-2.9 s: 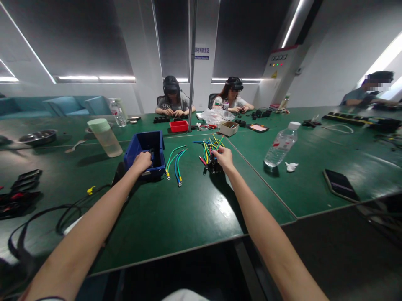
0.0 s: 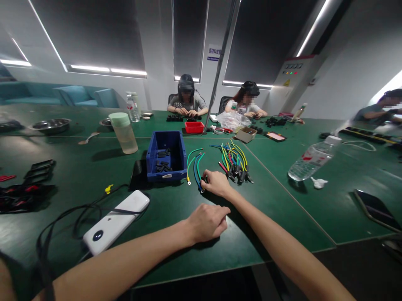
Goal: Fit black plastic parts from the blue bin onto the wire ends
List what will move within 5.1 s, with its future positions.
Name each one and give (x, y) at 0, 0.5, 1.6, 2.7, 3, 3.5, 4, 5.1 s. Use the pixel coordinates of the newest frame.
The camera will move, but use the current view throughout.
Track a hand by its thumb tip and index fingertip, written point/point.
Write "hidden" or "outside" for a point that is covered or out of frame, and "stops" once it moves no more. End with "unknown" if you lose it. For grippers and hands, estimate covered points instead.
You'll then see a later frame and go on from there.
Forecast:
yellow-green wire with ring terminal: (198, 166) (201, 167) (213, 161) (229, 160) (233, 162) stops
left hand: (224, 221)/(229, 216) (224, 211)/(225, 212) (201, 176)/(199, 173) (203, 177)/(199, 173) (204, 177)/(200, 173) stops
right hand: (202, 182)/(204, 179) (205, 182)/(210, 182) (210, 171)/(212, 171) (217, 169)/(218, 170) stops

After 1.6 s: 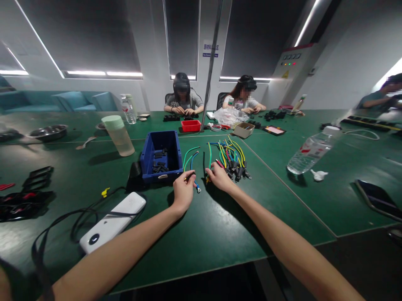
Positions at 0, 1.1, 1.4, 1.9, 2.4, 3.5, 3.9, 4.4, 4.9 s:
yellow-green wire with ring terminal: (210, 159) (226, 157) (229, 159) stops
right hand: (207, 169)/(208, 169) (212, 167)/(213, 168) (214, 165)/(215, 167) (213, 166)/(215, 167) (213, 166)/(217, 166) (212, 167)/(216, 167) stops

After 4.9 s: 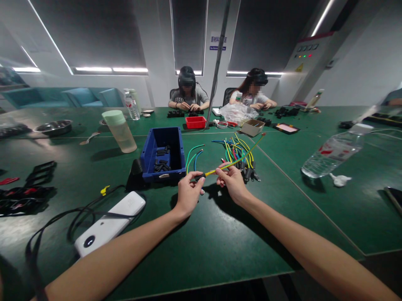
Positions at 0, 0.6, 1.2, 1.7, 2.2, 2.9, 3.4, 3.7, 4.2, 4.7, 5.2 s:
right hand: (216, 170)/(220, 169) (216, 170)/(219, 169) (216, 171)/(218, 169) (215, 171)/(218, 170) (215, 171)/(218, 170) (214, 172)/(216, 171) stops

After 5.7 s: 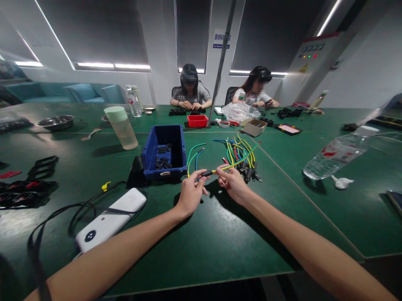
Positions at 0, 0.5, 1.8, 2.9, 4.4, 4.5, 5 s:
left hand: (207, 177)/(207, 171) (205, 177)/(208, 172) (206, 180)/(209, 174) (209, 179)/(211, 174) (210, 181)/(212, 172) (210, 181)/(213, 172) (213, 185)/(215, 174)

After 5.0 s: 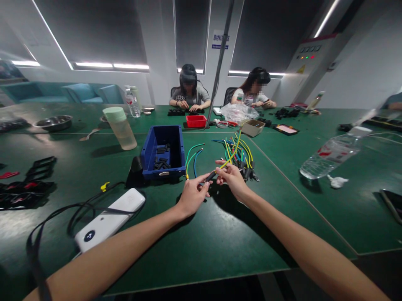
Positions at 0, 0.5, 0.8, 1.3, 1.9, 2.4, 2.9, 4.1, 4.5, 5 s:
yellow-green wire with ring terminal: (231, 158) (232, 151) (233, 148) (234, 142) (237, 147) (238, 149) (237, 149) hidden hidden hidden
blue wire with ring terminal: (194, 166) (194, 166) (194, 166) (194, 166) (194, 166) (194, 166) (194, 166) (194, 166) (201, 167) (211, 176)
black plastic sleeve: (210, 176) (219, 173) (221, 172) (233, 170) (238, 172) (238, 169) (239, 170) hidden hidden hidden
left hand: (211, 184)/(213, 174) (209, 189)/(216, 188) (209, 199)/(215, 194) (206, 198)/(211, 195) (206, 197)/(214, 197) (208, 198)/(213, 198) (208, 199)/(212, 198) (207, 199)/(216, 199) (210, 202)/(217, 204) (217, 215)/(220, 220)
right hand: (216, 168)/(216, 163) (222, 164)/(224, 153) (224, 162)/(224, 153) (233, 160)/(230, 154) (240, 161)/(238, 158) (242, 162)/(241, 161) (242, 162)/(242, 165) (218, 178)/(213, 175) (209, 190)/(205, 177) (206, 181)/(206, 175)

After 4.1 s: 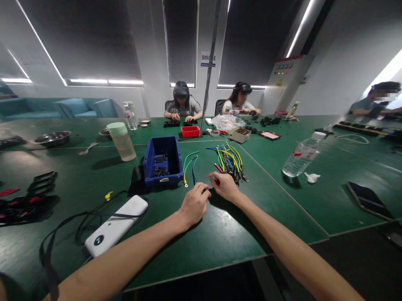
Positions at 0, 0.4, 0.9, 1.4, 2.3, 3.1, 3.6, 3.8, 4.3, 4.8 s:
blue wire with ring terminal: (193, 171) (197, 172) (207, 179) (208, 180) (206, 177) (207, 177) (211, 175) stops
left hand: (204, 199)/(212, 198) (207, 201)/(213, 202) (213, 211)/(215, 216) (203, 182)/(209, 180) (188, 175)/(177, 178) (188, 173)/(176, 178) (187, 173)/(175, 175) (186, 170)/(176, 172) (180, 169)/(184, 167) (185, 174)/(191, 171)
right hand: (212, 181)/(208, 178) (205, 192)/(201, 181) (202, 184)/(202, 179) (204, 183)/(202, 183) (206, 180)/(203, 181) (208, 177)/(207, 181) (213, 173)/(210, 175) (215, 171)/(212, 173) (215, 171)/(212, 172) (218, 170)/(212, 172)

